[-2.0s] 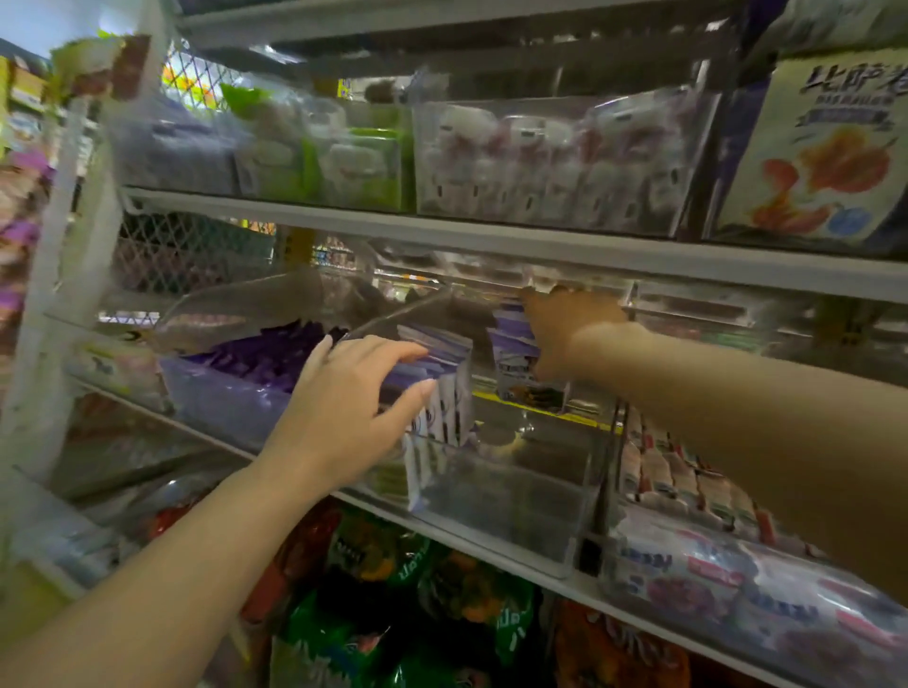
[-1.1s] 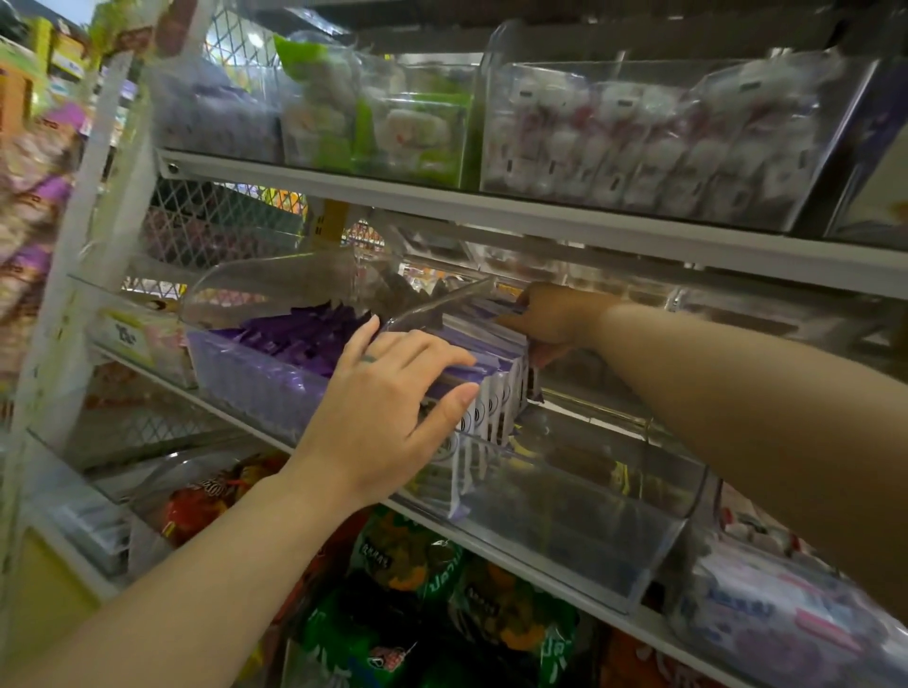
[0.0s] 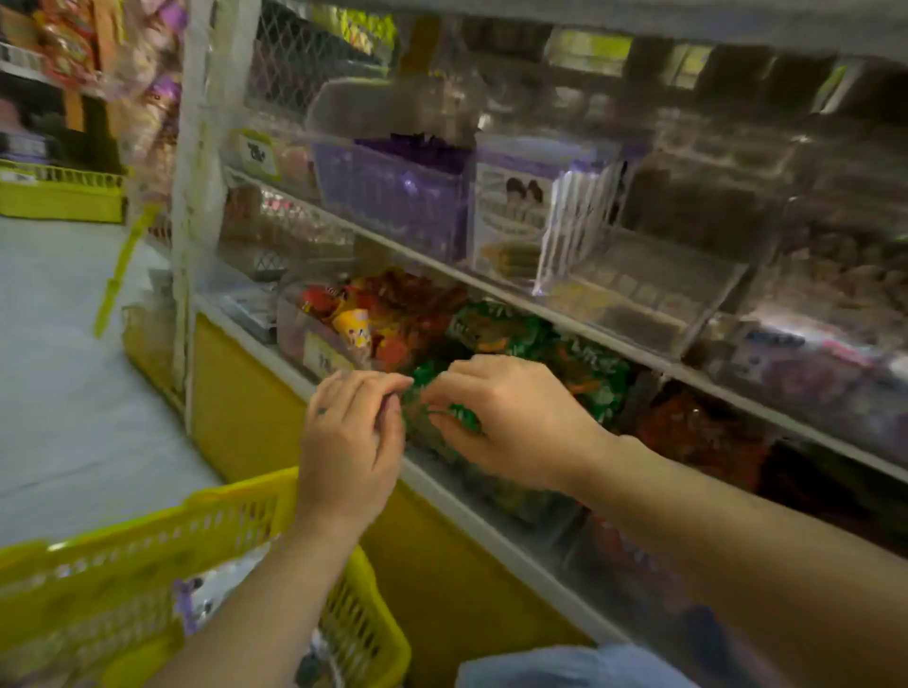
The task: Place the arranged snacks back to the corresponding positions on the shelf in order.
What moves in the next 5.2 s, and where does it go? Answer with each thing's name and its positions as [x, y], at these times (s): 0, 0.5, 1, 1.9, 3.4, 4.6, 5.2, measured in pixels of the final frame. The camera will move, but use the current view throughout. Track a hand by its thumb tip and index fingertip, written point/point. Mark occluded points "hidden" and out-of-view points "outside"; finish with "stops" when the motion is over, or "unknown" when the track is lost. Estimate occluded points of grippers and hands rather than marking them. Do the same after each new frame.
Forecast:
stack of white and purple seaweed roll packets: hidden outside outside [324, 518] [142, 541] [401, 455] [632, 356]
left hand: [393, 392]/[407, 382] [256, 636]/[253, 614] [248, 665]/[231, 629] [247, 587]/[258, 565] [162, 558]/[91, 533] [405, 473]/[365, 393] [624, 382]/[688, 245]
right hand: [435, 411]/[421, 402] [314, 656]/[305, 625] outside/[291, 676] [329, 511]/[339, 503] [246, 557]/[258, 556] [375, 444]/[387, 403] [744, 343]/[632, 277]

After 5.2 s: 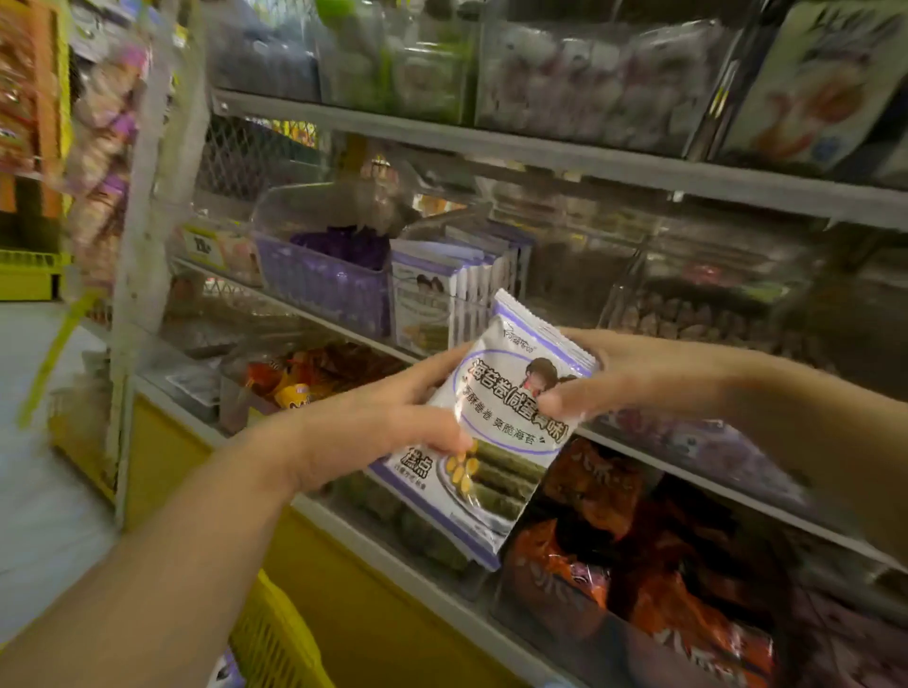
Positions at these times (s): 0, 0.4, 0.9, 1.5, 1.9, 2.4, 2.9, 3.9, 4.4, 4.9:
stack of white and purple seaweed roll packets: [490, 426] [561, 322] [521, 283] [490, 329] [496, 315] stops
stack of white and purple seaweed roll packets: hidden hidden hidden hidden hidden hidden outside [167, 651] [61, 624] [50, 626]
left hand: [467, 450]/[511, 347] [557, 345]/[594, 210] [474, 285]/[477, 239] [461, 320]/[470, 251] [438, 349]/[449, 295] [224, 587]/[241, 551] outside [170, 645]/[173, 634] [78, 625]/[57, 617] [65, 623]/[45, 615]
right hand: [533, 418]/[490, 365] [604, 318]/[564, 244] [537, 291]/[543, 221] [513, 298]/[495, 271] [478, 299]/[487, 256] [265, 610]/[262, 594] outside [184, 617]/[172, 612] outside outside/[158, 662]

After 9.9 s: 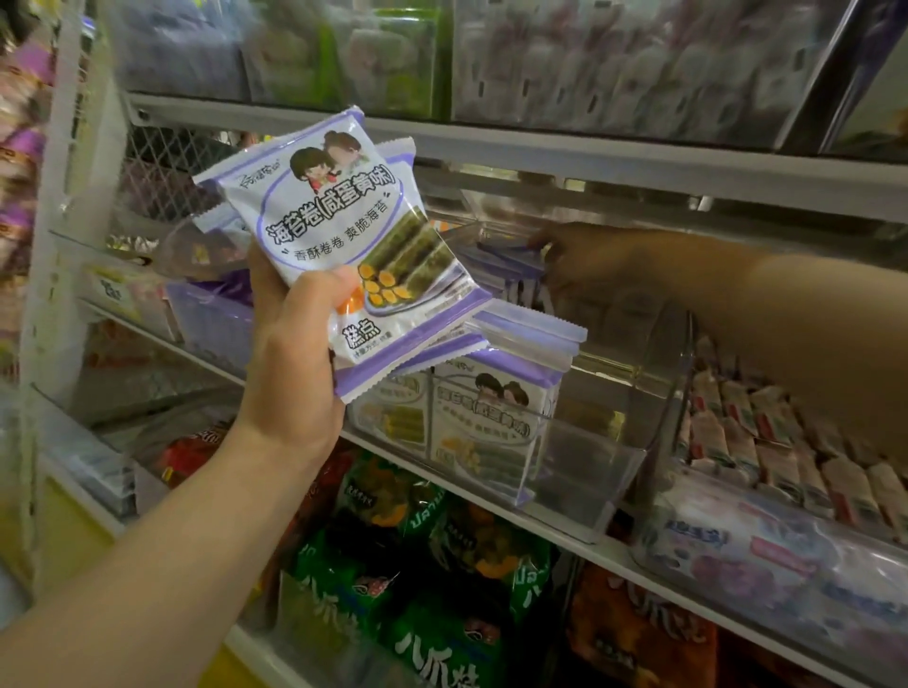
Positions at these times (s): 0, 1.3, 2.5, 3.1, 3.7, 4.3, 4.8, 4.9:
stack of white and purple seaweed roll packets: [348, 252] [355, 250] [659, 128] [525, 237] [566, 331] [535, 322] [543, 331] [543, 331]
white and purple seaweed roll packet: [518, 277] [506, 274] hidden hidden [524, 250] [524, 250] hidden hidden
left hand: [348, 274]/[330, 203] [355, 274]/[319, 192] [602, 204]/[526, 105] [502, 314]/[476, 271] [494, 323]/[491, 298] [494, 331]/[491, 300] [471, 349]/[463, 276] [438, 373]/[430, 300]
right hand: [544, 279]/[528, 259] [527, 305]/[514, 272] [611, 143]/[576, 67] [508, 297]/[528, 194] [570, 327]/[527, 243] [555, 372]/[506, 264] [592, 317]/[517, 267] [563, 336]/[483, 288]

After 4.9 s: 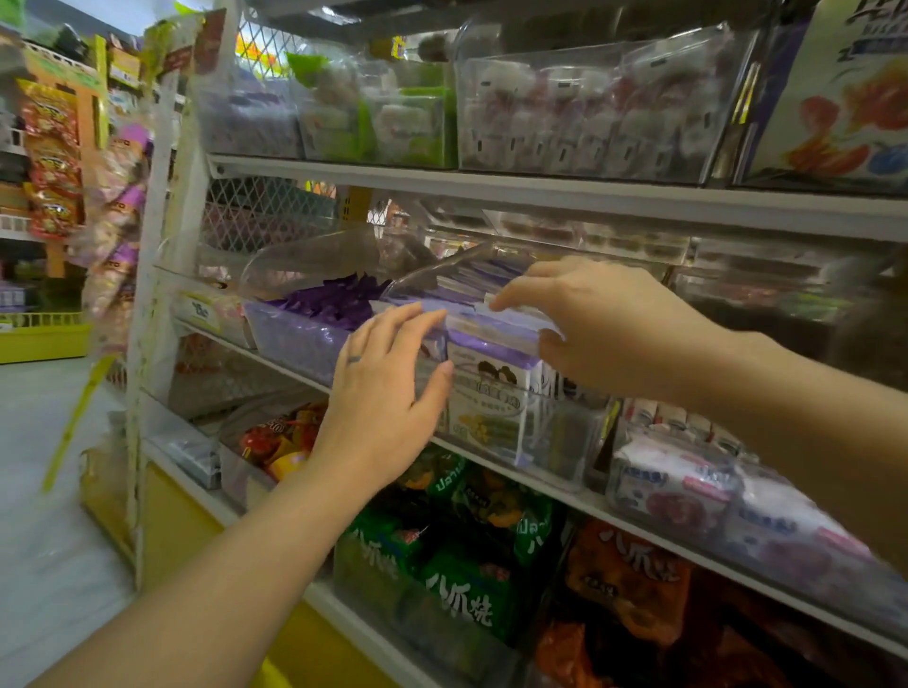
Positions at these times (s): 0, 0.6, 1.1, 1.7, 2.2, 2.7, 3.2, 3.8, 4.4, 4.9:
left hand: [449, 356]/[444, 304] outside outside outside outside outside outside outside outside outside
right hand: [537, 327]/[479, 294] outside outside outside outside outside outside outside outside/[201, 687] outside

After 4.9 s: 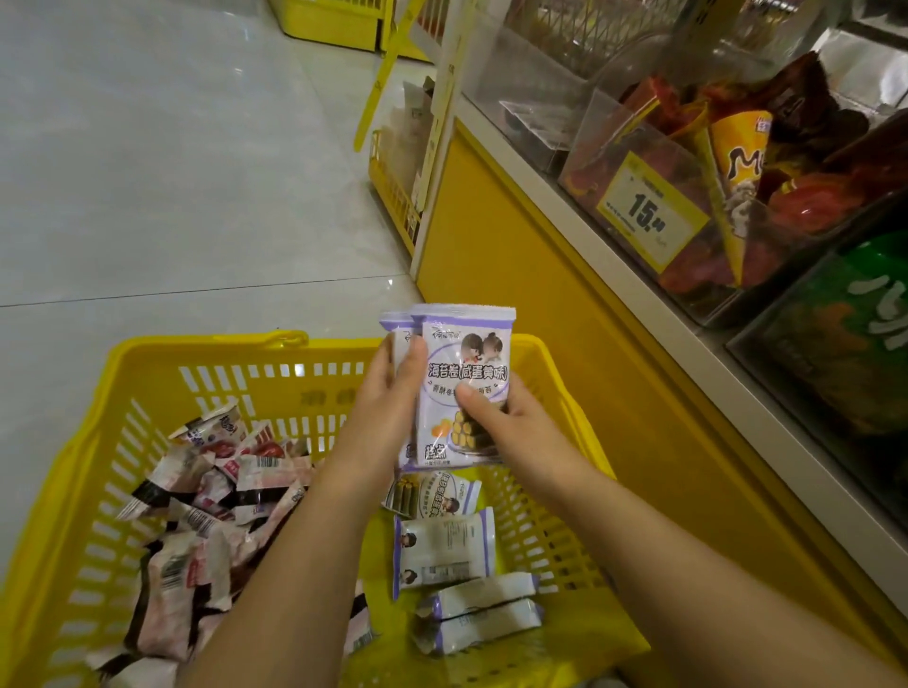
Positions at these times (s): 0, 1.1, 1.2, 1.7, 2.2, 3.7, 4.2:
stack of white and purple seaweed roll packets: [457, 386] [388, 429] [381, 433] [385, 429] [393, 425] hidden hidden
white and purple seaweed roll packet: [433, 495] [411, 509] [410, 506] [399, 518] [440, 486] hidden hidden
left hand: [429, 341]/[437, 330] [401, 421]/[368, 379] [391, 424]/[357, 384] [392, 423]/[355, 376] [402, 417]/[355, 367] unknown
right hand: [453, 387]/[455, 374] [431, 528]/[439, 510] [418, 525]/[434, 494] [388, 537]/[426, 505] [450, 495]/[448, 468] unknown

